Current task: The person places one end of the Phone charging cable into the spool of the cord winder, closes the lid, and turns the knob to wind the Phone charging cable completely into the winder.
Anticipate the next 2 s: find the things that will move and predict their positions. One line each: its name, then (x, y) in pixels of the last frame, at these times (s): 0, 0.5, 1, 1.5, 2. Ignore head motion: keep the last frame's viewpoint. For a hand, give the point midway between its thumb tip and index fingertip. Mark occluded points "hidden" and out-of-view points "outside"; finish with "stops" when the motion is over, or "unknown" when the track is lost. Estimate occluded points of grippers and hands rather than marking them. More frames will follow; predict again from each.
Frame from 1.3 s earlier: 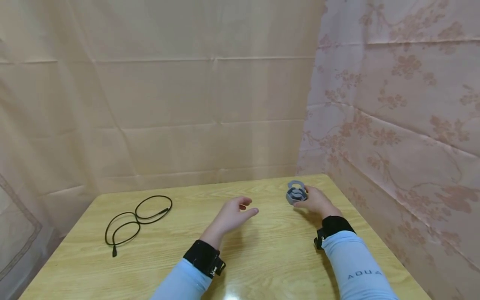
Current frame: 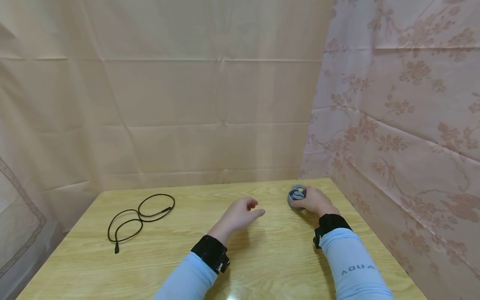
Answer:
grey hexagonal cord winder: (297, 196) (293, 192) (280, 193) (262, 201) (246, 216)
left hand: (262, 207) (252, 201) (242, 202) (234, 209) (227, 221)
right hand: (298, 196) (293, 192) (279, 197) (262, 206) (247, 223)

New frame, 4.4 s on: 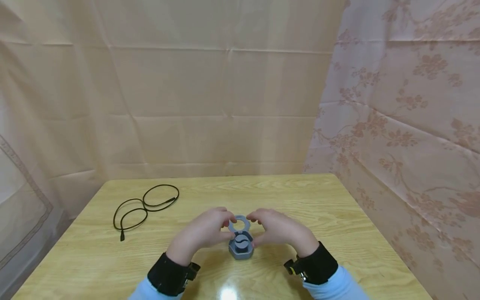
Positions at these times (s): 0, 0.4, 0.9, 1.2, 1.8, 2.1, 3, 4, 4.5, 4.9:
left hand: (236, 231) (240, 241) (240, 243) (240, 244) (237, 237) (233, 227) (205, 197) (180, 198) (177, 202) (175, 205)
right hand: (249, 231) (248, 242) (248, 244) (248, 244) (252, 237) (255, 227) (254, 199) (235, 195) (233, 197) (233, 199)

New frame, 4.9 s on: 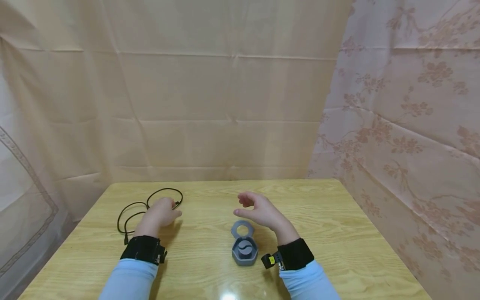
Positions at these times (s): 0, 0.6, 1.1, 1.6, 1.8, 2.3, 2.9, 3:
black charging cable: (147, 207) (148, 205) (149, 205) (150, 206) (148, 204) (155, 213) (185, 198) hidden
left hand: (178, 209) (176, 210) (176, 212) (175, 216) (172, 213) (166, 194) (177, 178) unknown
right hand: (236, 204) (235, 206) (233, 208) (232, 210) (234, 209) (244, 201) (252, 189) unknown

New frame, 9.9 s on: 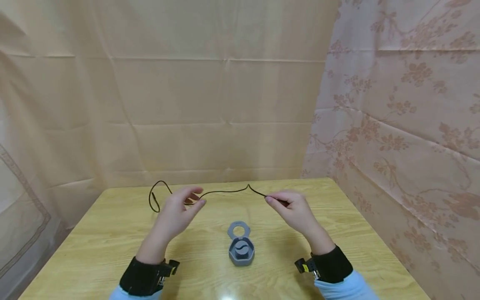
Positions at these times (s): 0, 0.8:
black charging cable: (206, 193) (190, 207)
left hand: (205, 195) (239, 221)
right hand: (267, 200) (247, 221)

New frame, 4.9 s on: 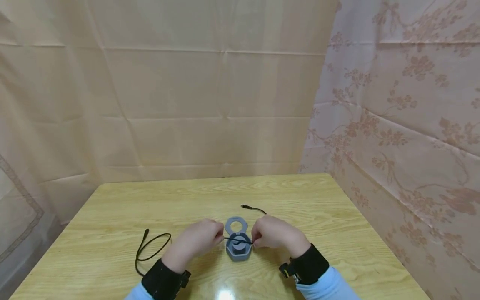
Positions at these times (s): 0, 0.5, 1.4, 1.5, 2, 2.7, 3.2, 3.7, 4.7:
black charging cable: (225, 238) (226, 240) (226, 243) (226, 243) (225, 243) (230, 242) (222, 246) (205, 250) (203, 253)
right hand: (255, 245) (255, 247) (254, 247) (253, 247) (254, 247) (251, 247) (247, 246) (244, 244) (243, 245)

